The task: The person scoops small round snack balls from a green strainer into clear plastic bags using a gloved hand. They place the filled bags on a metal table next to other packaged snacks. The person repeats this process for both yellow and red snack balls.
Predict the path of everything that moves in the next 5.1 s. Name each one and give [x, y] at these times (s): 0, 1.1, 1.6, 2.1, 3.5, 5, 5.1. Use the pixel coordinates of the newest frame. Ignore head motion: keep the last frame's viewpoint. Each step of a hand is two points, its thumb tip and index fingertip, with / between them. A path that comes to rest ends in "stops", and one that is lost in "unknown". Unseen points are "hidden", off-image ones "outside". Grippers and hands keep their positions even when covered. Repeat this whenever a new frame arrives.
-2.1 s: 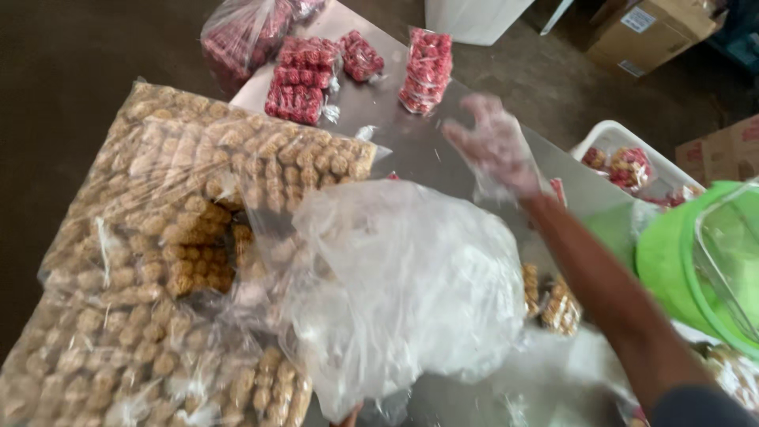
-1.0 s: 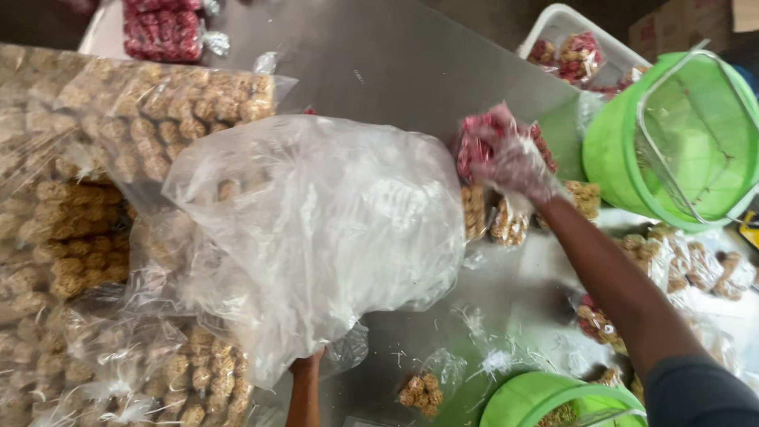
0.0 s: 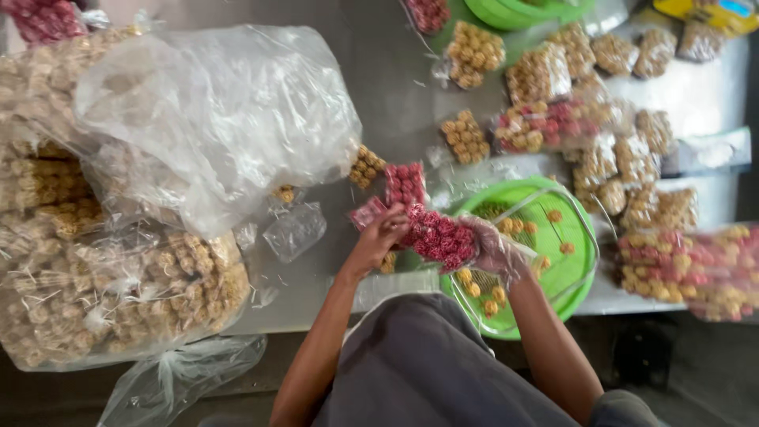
small packet of red snack balls: [440, 237] [527, 263] [527, 254] [534, 271] hidden hidden hidden
small packet of red snack balls: [369, 215] [369, 215] [350, 215] [355, 210] [476, 310] [295, 239] [295, 239]
left hand: [401, 229]/[396, 214] [497, 249]/[496, 241] [352, 207]/[328, 212] [354, 201]/[344, 202] [478, 293]/[473, 299] [130, 125]/[108, 115] [134, 183]/[136, 185]
right hand: [461, 215]/[437, 221] [514, 254]/[516, 241] [538, 239]/[550, 231] [539, 243]/[538, 241] [508, 272]/[499, 273] [417, 264]/[414, 257] [426, 264]/[424, 257]

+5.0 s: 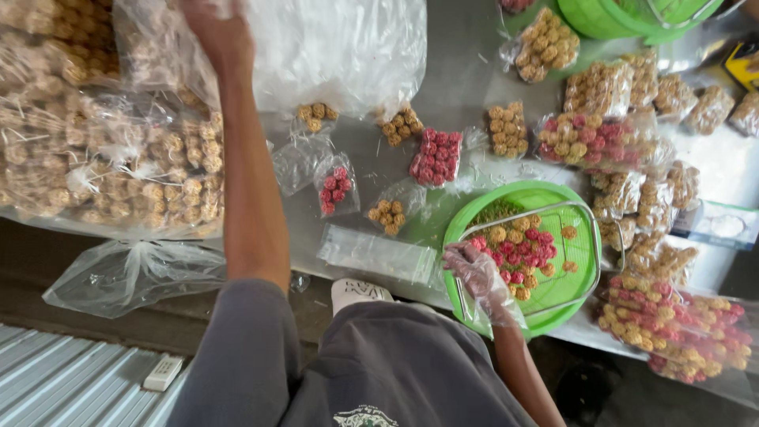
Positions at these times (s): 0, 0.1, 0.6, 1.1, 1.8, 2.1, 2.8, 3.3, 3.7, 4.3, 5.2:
clear plastic packing bag: hidden hidden [336, 237] [322, 235] [305, 227] [479, 306] [556, 327] [580, 346] [610, 347] [591, 320] [618, 319]
left hand: outside [199, 63]/[200, 67] [323, 236]/[308, 234] [298, 214]/[275, 215] [287, 222]/[281, 221] [444, 290]/[441, 275] [540, 314]/[539, 284] [585, 337]/[601, 322] [595, 343]/[609, 338] [582, 299]/[590, 288] [572, 304]/[620, 274]
right hand: [448, 257]/[445, 249] [456, 260]/[454, 253] [464, 275]/[461, 267] [466, 282]/[463, 272] [487, 304]/[483, 294] [520, 314]/[511, 286] [594, 333]/[582, 320] [595, 336]/[601, 325] [646, 348]/[648, 328] [603, 327]/[603, 323] [656, 339]/[668, 333]

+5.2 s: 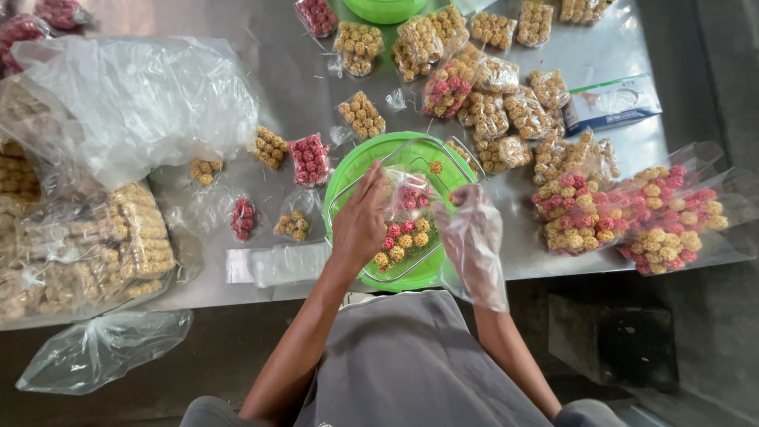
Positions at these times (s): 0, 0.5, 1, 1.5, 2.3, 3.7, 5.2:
clear plastic packing bag: [409, 202] [431, 233] [374, 200] [367, 203] [360, 198] [366, 202] [376, 205]
left hand: [373, 207]/[383, 166] [427, 277]/[460, 244] [344, 225]/[335, 172] [364, 225]/[344, 171] [365, 222]/[333, 171] [361, 227]/[341, 175] [362, 230]/[355, 177]
right hand: [446, 203]/[457, 195] [394, 225]/[393, 215] [403, 211]/[399, 183] [393, 206]/[391, 192] [386, 145]/[392, 139] [402, 188]/[400, 185] [403, 185]/[416, 149]

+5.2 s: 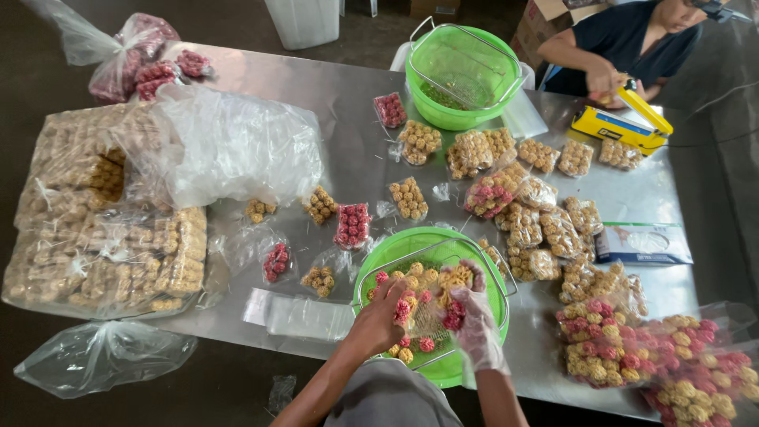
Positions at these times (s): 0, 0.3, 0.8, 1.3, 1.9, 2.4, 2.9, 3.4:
clear plastic packing bag: [415, 308] [412, 310] [414, 304] [405, 304] [414, 308] [417, 312] [415, 333] [414, 329]
left hand: [398, 330]/[401, 280] [405, 327]/[399, 277] [404, 325]/[395, 274] [405, 321]/[391, 268] [402, 335]/[399, 282] [399, 328]/[409, 282] [399, 351]/[403, 301] [430, 373]/[455, 329]
right hand: [446, 294]/[459, 266] [418, 308]/[416, 294] [395, 357]/[411, 324] [394, 358]/[393, 353] [422, 298]/[423, 284] [423, 294]/[421, 276] [429, 329]/[433, 310] [409, 351]/[417, 323]

